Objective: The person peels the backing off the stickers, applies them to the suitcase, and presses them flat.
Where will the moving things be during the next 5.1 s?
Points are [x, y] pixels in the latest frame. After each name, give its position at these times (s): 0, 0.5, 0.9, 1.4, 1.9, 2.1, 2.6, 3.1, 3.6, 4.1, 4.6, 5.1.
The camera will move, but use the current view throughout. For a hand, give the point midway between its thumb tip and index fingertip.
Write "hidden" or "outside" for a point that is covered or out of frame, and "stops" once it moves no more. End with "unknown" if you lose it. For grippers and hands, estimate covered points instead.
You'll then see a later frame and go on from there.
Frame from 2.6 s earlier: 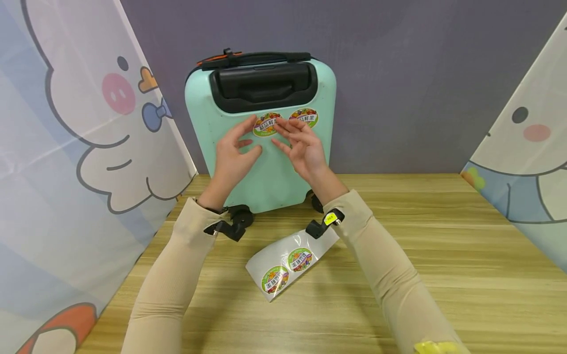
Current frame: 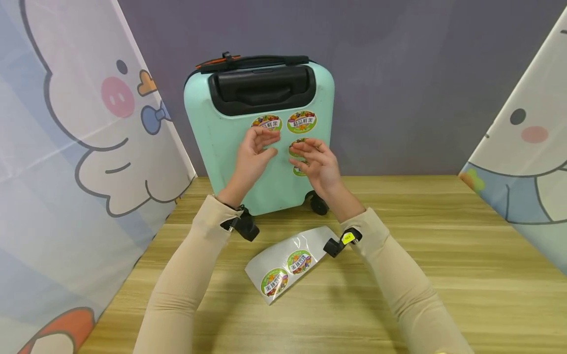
white sticker backing strip: [286, 260] [286, 260] [286, 260] [286, 260] [286, 260] [286, 260] [293, 259] [292, 260] [297, 250] [307, 238] stops
oval fruit sticker: [299, 262] [299, 262] [299, 262] [299, 262] [299, 262] [299, 262] [308, 263] [306, 264] [307, 255] [318, 241] [314, 240] [312, 245]
oval fruit sticker: [275, 282] [275, 282] [275, 282] [275, 282] [275, 282] [275, 282] [282, 282] [281, 283] [285, 274] [310, 267] [305, 269] [318, 264]
left hand: [272, 139] [279, 156] [283, 173] [282, 197] [285, 229] [285, 238] [294, 242] [294, 242] [293, 230] [294, 221] stops
right hand: [306, 143] [307, 160] [311, 172] [311, 196] [309, 215] [306, 223] [303, 235] [305, 239] [303, 249] [307, 243] stops

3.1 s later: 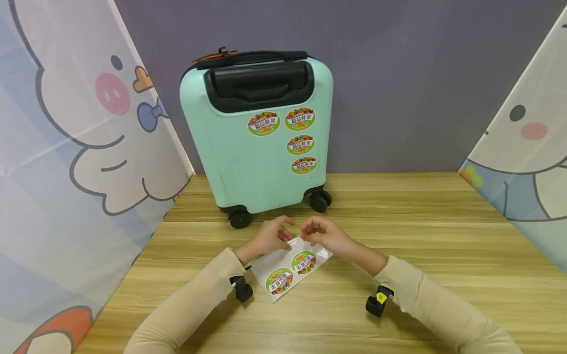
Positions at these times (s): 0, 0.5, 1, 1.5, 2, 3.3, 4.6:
white sticker backing strip: [291, 259] [295, 249] [305, 236] [302, 236] [304, 235] [303, 240] [298, 244]
oval fruit sticker: [304, 263] [305, 254] [316, 239] [312, 239] [310, 243] [313, 246] [320, 239]
oval fruit sticker: [279, 281] [283, 272] [308, 266] [303, 268] [316, 263] [304, 271] [287, 272]
left hand: [292, 240] [292, 228] [293, 219] [292, 216] [294, 216] [295, 218] [288, 221]
right hand: [303, 237] [301, 247] [305, 242] [305, 244] [304, 242] [312, 244] [326, 239]

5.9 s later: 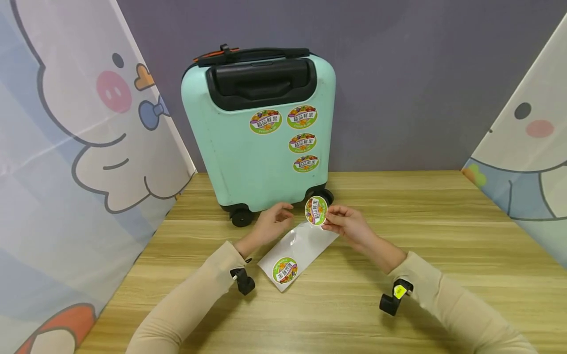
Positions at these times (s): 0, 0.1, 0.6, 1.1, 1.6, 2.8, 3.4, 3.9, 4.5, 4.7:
oval fruit sticker: [316, 210] [316, 209] [315, 204] [309, 201] [299, 194] [282, 170] [275, 159] [272, 154] stops
left hand: [292, 216] [292, 212] [301, 212] [296, 208] [285, 196] [265, 169] [257, 159] [252, 154] stops
right hand: [327, 218] [327, 217] [324, 214] [315, 214] [304, 207] [286, 182] [280, 170] [277, 166] [273, 163] [271, 163]

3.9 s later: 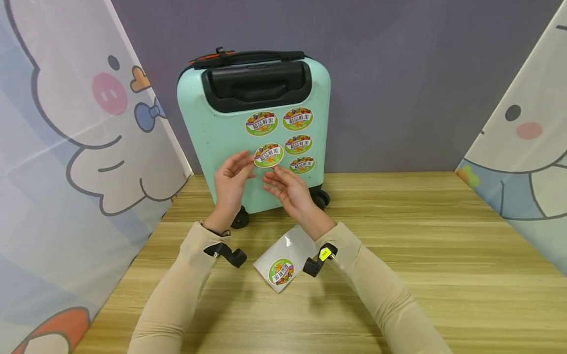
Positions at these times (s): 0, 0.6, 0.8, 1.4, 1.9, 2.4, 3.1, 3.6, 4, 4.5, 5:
left hand: [248, 156] [247, 155] [247, 155] [248, 155] [246, 154] [244, 153] [242, 160] [252, 166] [260, 167] [260, 153] [249, 153]
right hand: [273, 167] [269, 165] [267, 164] [267, 167] [281, 155] [279, 152] [282, 153] [287, 154] [287, 157] [286, 158] [290, 157]

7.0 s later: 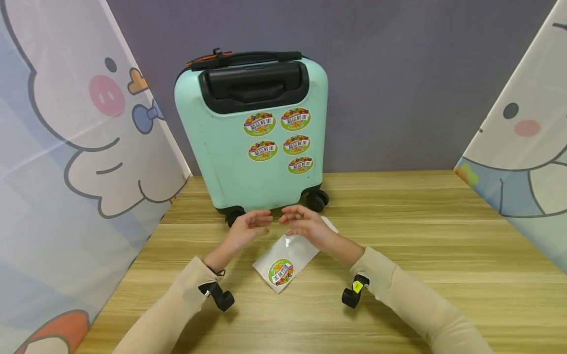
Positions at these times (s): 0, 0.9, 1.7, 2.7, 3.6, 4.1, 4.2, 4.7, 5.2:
white sticker backing strip: [291, 252] [295, 256] [300, 247] [302, 234] [301, 233] [297, 233] [296, 232] stops
oval fruit sticker: [281, 272] [281, 276] [285, 271] [294, 260] [293, 259] [289, 258] [289, 257] hidden hidden
left hand: [267, 224] [277, 255] [281, 247] [285, 232] [287, 227] [285, 227] [284, 227] [281, 227] [277, 228]
right hand: [284, 220] [287, 246] [286, 261] [292, 261] [291, 255] [293, 254] [293, 255] [297, 255] [300, 259]

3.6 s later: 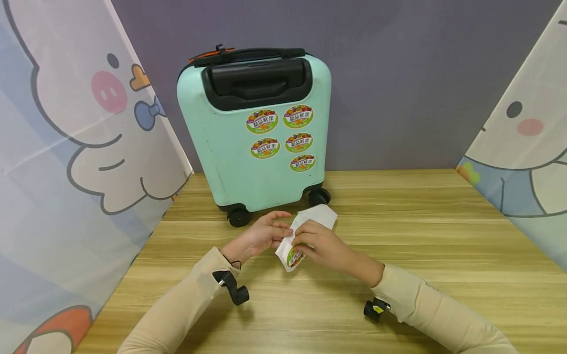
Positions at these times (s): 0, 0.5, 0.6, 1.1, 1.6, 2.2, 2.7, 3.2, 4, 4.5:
white sticker backing strip: [303, 231] [300, 231] [299, 230] [298, 229] [295, 229] [293, 233] [293, 233] [294, 236] [295, 238] [294, 246]
oval fruit sticker: [295, 257] [292, 256] [291, 255] hidden hidden [302, 262] [301, 263] [302, 260] [299, 247] [299, 236]
left hand: [289, 225] [287, 225] [286, 225] [283, 225] [279, 225] [272, 226] [273, 226] [275, 229] stops
right hand: [293, 253] [294, 252] [295, 253] [299, 253] [302, 257] [303, 258] [302, 259] [304, 255] [307, 244] [309, 238]

